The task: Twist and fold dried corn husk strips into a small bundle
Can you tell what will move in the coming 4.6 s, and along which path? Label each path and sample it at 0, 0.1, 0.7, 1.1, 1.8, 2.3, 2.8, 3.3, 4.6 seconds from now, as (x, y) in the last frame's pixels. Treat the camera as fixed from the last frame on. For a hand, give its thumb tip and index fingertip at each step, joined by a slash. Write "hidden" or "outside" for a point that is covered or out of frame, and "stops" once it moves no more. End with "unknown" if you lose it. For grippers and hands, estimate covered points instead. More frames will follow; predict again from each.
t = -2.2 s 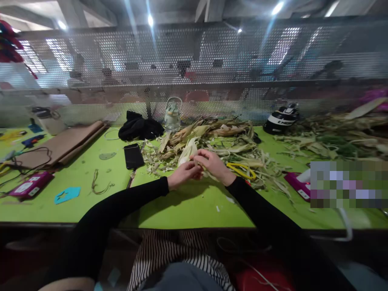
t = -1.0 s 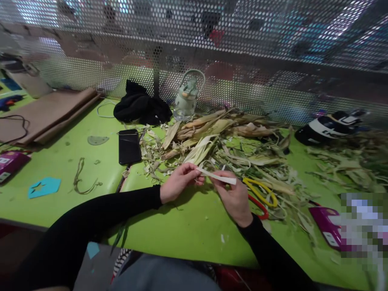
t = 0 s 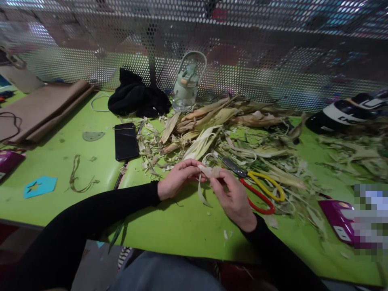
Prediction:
pale corn husk strip bundle: (204, 172) (204, 173) (208, 174) (209, 179) (210, 176) (211, 176) (210, 169) (209, 173) (203, 169)
left hand: (205, 167)/(203, 167) (206, 168)/(204, 168) (204, 173)/(204, 169) (206, 178)/(206, 172) (205, 175)/(205, 171) (204, 178)/(206, 176) (206, 172)/(202, 171) (205, 173)/(202, 172) (205, 169)/(205, 172)
right hand: (211, 178)/(206, 179) (210, 178)/(206, 180) (212, 173)/(214, 174) (212, 173)/(213, 174) (212, 179)/(206, 176) (210, 175)/(210, 177) (205, 175)/(204, 174) (214, 179)/(215, 181) (210, 165)/(205, 172)

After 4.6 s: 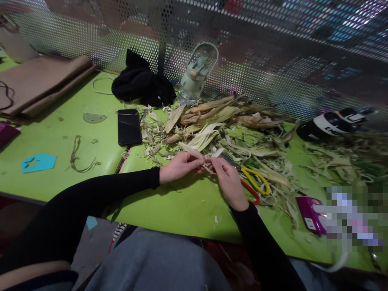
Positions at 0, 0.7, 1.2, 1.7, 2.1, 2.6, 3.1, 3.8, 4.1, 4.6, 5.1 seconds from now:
pale corn husk strip bundle: (204, 161) (206, 170) (208, 179) (204, 177) (202, 172) (201, 172) (202, 173) (204, 173) (204, 175) (205, 177) (204, 173)
left hand: (205, 160)/(205, 164) (204, 172)/(202, 176) (204, 181)/(202, 183) (204, 176)/(202, 180) (204, 173)/(202, 180) (202, 174)/(202, 179) (202, 170)/(203, 170) (204, 168)/(200, 170) (203, 170)/(201, 172) (207, 173)/(202, 175) (206, 175)/(202, 174)
right hand: (211, 158)/(204, 164) (215, 164)/(217, 168) (218, 168)/(221, 171) (211, 170)/(212, 166) (204, 173)/(202, 173) (205, 173)/(204, 176) (206, 174)/(204, 176) (210, 172)/(207, 175) (208, 173)/(207, 176) stops

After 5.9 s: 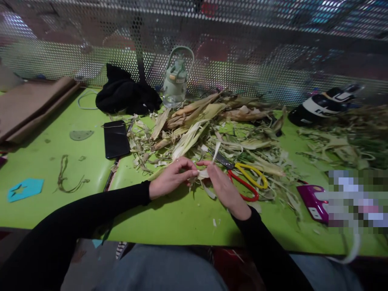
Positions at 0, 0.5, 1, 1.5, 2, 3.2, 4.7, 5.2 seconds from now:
pale corn husk strip bundle: (203, 173) (204, 172) (209, 174) (217, 173) (203, 177) (197, 177) (198, 173) (198, 177)
left hand: (201, 172)/(195, 174) (199, 175)/(196, 177) (201, 177)/(194, 178) (190, 181)/(182, 181) (205, 184)/(193, 183) (201, 182)/(192, 191) (199, 177)/(195, 185) (200, 183)/(195, 192)
right hand: (205, 164)/(196, 169) (207, 164)/(198, 167) (215, 162)/(207, 168) (234, 158)/(222, 162) (209, 164)/(202, 167) (204, 171)/(206, 177) (205, 172)/(201, 172) (205, 174)/(204, 171)

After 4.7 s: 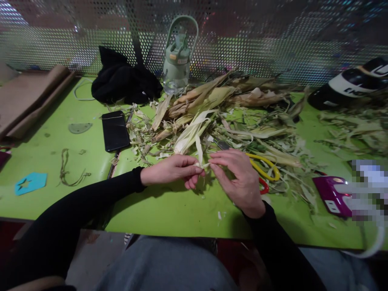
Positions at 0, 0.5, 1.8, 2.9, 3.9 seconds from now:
left hand: (204, 169)/(200, 178) (205, 176)/(199, 185) (203, 161)/(199, 169) (195, 165)/(192, 165) (198, 181)/(197, 186)
right hand: (211, 164)/(207, 164) (210, 166)/(209, 163) (204, 170)/(208, 181) (212, 165)/(211, 166) (198, 172)/(194, 172)

